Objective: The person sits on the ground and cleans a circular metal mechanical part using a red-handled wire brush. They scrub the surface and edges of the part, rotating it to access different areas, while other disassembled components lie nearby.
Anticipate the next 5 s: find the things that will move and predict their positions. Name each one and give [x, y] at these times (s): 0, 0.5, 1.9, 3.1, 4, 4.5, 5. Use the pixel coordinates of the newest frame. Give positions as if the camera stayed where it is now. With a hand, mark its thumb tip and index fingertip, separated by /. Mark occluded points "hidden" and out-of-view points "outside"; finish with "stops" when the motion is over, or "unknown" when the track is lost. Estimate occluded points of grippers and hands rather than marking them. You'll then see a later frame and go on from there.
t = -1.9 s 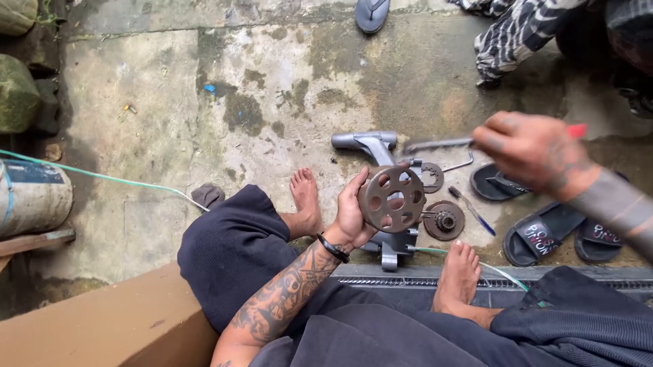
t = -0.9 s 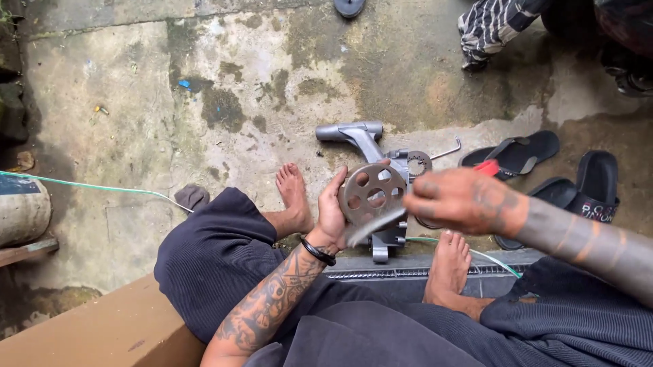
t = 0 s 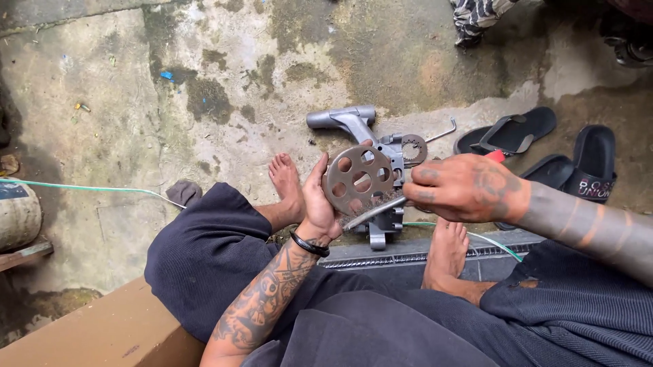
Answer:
round perforated metal clutch bell: [359, 180] [367, 189] [334, 157] [343, 189] [305, 164] [340, 181] [353, 182]
red-handled wire brush: [410, 198] [420, 170] [566, 75] [400, 250] [359, 234] [370, 207] [386, 166]
left hand: [325, 148]/[366, 148] [333, 158]/[378, 155] [297, 142]/[332, 130] [300, 168]/[331, 157] [275, 161]/[302, 131] [305, 177]/[329, 145] [318, 175]/[343, 140]
right hand: [417, 202]/[409, 195] [429, 169]/[420, 165] [562, 67]/[565, 74] [406, 299]/[412, 257] [377, 267]/[377, 236] [379, 253]/[383, 221] [389, 224]/[396, 191]

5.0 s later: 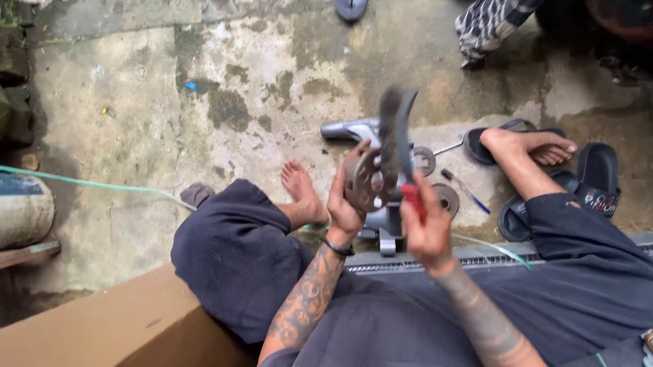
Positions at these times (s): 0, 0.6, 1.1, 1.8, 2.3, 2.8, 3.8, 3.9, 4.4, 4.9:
round perforated metal clutch bell: [369, 178] [328, 159] [342, 166] [349, 174] [349, 167] [361, 178] [357, 175] [357, 174] [353, 174] [351, 170]
red-handled wire brush: [404, 158] [378, 213] [377, 214] [384, 209] [394, 182] [393, 190] [395, 182] [398, 180] [383, 195] [390, 195]
left hand: [337, 170]/[361, 139] [310, 160]/[330, 131] [314, 164]/[336, 136] [322, 171]/[339, 136] [322, 175]/[332, 138] [331, 174]/[345, 146] [323, 181]/[333, 143] [333, 183]/[346, 141] [334, 173]/[346, 143] [331, 175]/[332, 154]
right hand: [406, 214]/[414, 181] [391, 250]/[391, 218] [393, 253]/[396, 222] [397, 248]/[399, 212] [395, 229]/[402, 194] [395, 240]/[400, 207] [396, 233]/[402, 197] [399, 229]/[405, 190] [393, 242]/[399, 208] [397, 239]/[403, 204]

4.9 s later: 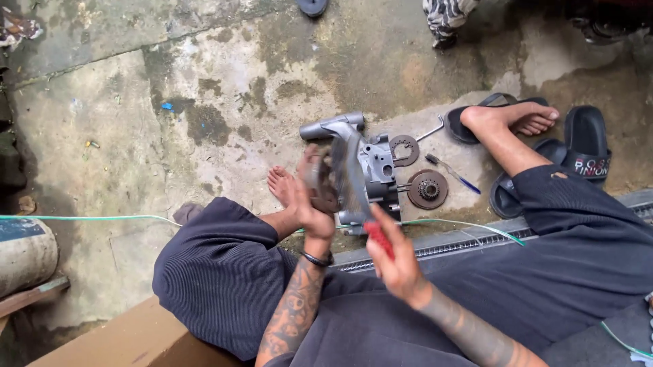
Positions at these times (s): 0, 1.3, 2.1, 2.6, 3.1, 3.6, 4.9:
round perforated metal clutch bell: [324, 179] [337, 190] [309, 189] [317, 187] [314, 188] [306, 182] [304, 191]
red-handled wire brush: [361, 202] [371, 185] [359, 220] [365, 189] [364, 195] [351, 213] [352, 221]
left hand: [305, 187]/[305, 166] [311, 185]/[329, 159] [286, 189]/[297, 155] [289, 196]/[297, 154] [284, 195]/[296, 158] [280, 190]/[292, 156] [274, 197]/[286, 154]
right hand: [373, 245]/[375, 210] [374, 237]/[383, 199] [369, 255]/[374, 219] [370, 240]/[375, 199] [369, 244]/[375, 209] [367, 253]/[370, 215] [366, 259]/[367, 221]

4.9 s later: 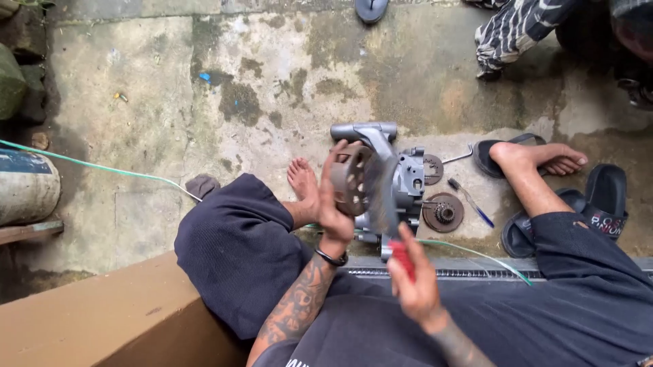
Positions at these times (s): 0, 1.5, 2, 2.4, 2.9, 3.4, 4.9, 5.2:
round perforated metal clutch bell: [353, 179] [349, 181] [367, 183] [355, 181] [380, 190] [364, 177] [384, 144] [384, 158]
red-handled wire brush: [389, 219] [390, 228] [405, 194] [394, 227] [428, 153] [487, 239] [468, 99] [453, 112]
left hand: [324, 179]/[341, 140] [325, 178]/[339, 141] [344, 179]/[361, 148] [335, 180]/[353, 145] [349, 184]/[367, 150] [327, 158]/[356, 151] [358, 117]/[383, 125] [357, 129]/[381, 134]
right hand: [395, 259]/[405, 222] [394, 260]/[405, 225] [400, 247]/[415, 210] [399, 260]/[410, 225] [423, 200]/[439, 163] [475, 273]/[481, 247] [461, 109]/[483, 109] [444, 122]/[463, 118]

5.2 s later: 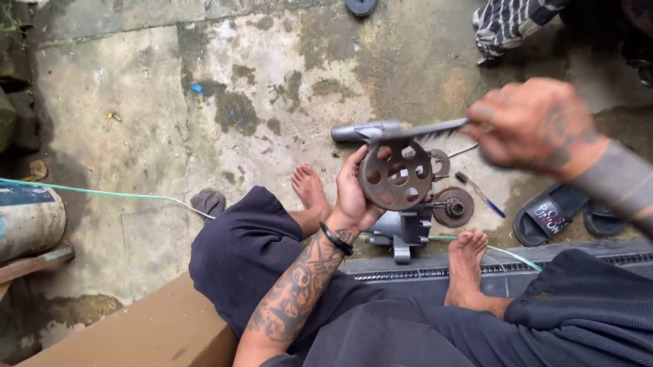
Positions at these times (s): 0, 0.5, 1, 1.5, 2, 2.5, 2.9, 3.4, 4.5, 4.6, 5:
round perforated metal clutch bell: [396, 174] [394, 181] [396, 186] [402, 189] [407, 187] [402, 189] [406, 191] [405, 191] [414, 202] [415, 204] [411, 199]
red-handled wire brush: [464, 123] [441, 146] [432, 171] [442, 197] [444, 197] [437, 190] [446, 171] [456, 169] [449, 181] [438, 198] [455, 174]
left hand: [365, 146]/[390, 150] [364, 157]/[396, 155] [366, 158]/[392, 162] [376, 155]/[402, 159] [385, 148]/[409, 155] [375, 155]/[398, 162] [378, 159]/[396, 173] [377, 158]/[398, 167] [390, 163]/[416, 176] [393, 161]/[414, 177] [391, 167]/[413, 178]
right hand: [455, 135]/[475, 129] [434, 162]/[441, 154] [430, 182]/[443, 172] [445, 200]/[448, 189] [447, 193]/[452, 183] [439, 189]/[438, 177] [445, 186]/[445, 176] [455, 185]/[453, 172] [453, 183]/[463, 176] [444, 195]/[450, 186] [452, 186]/[462, 179]

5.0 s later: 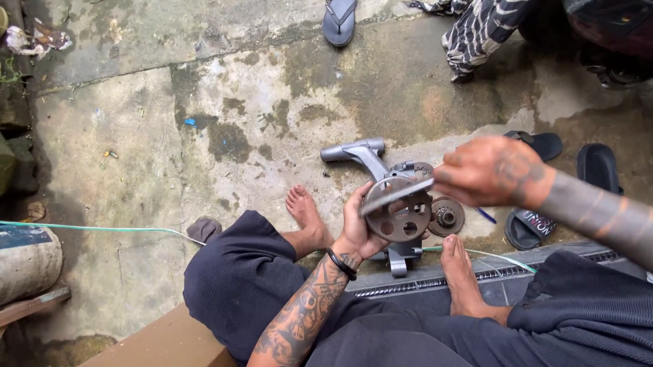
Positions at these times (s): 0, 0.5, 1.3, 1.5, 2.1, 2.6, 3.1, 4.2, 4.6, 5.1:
round perforated metal clutch bell: [396, 209] [387, 199] [383, 200] [385, 197] [387, 203] [386, 201] [387, 202] [388, 205] stops
red-handled wire brush: [433, 181] [435, 179] [427, 191] [432, 174] [427, 202] [429, 187] [430, 186] [415, 211] [426, 177] [425, 179]
left hand: [374, 179]/[396, 189] [360, 171]/[380, 179] [355, 172]/[375, 178] [353, 170]/[373, 182] [360, 170]/[382, 175] [356, 179]/[382, 178] [357, 179]/[390, 174] [363, 170]/[385, 176] [361, 175]/[376, 186] [363, 172]/[378, 184]
right hand: [431, 193]/[440, 186] [432, 191]/[438, 183] [428, 195]/[436, 187] [430, 189]/[430, 179] [430, 203]/[436, 193] [431, 192]/[442, 180] [431, 194]/[441, 182] [422, 209]/[424, 201] [422, 192]/[424, 183] [425, 189]/[422, 181]

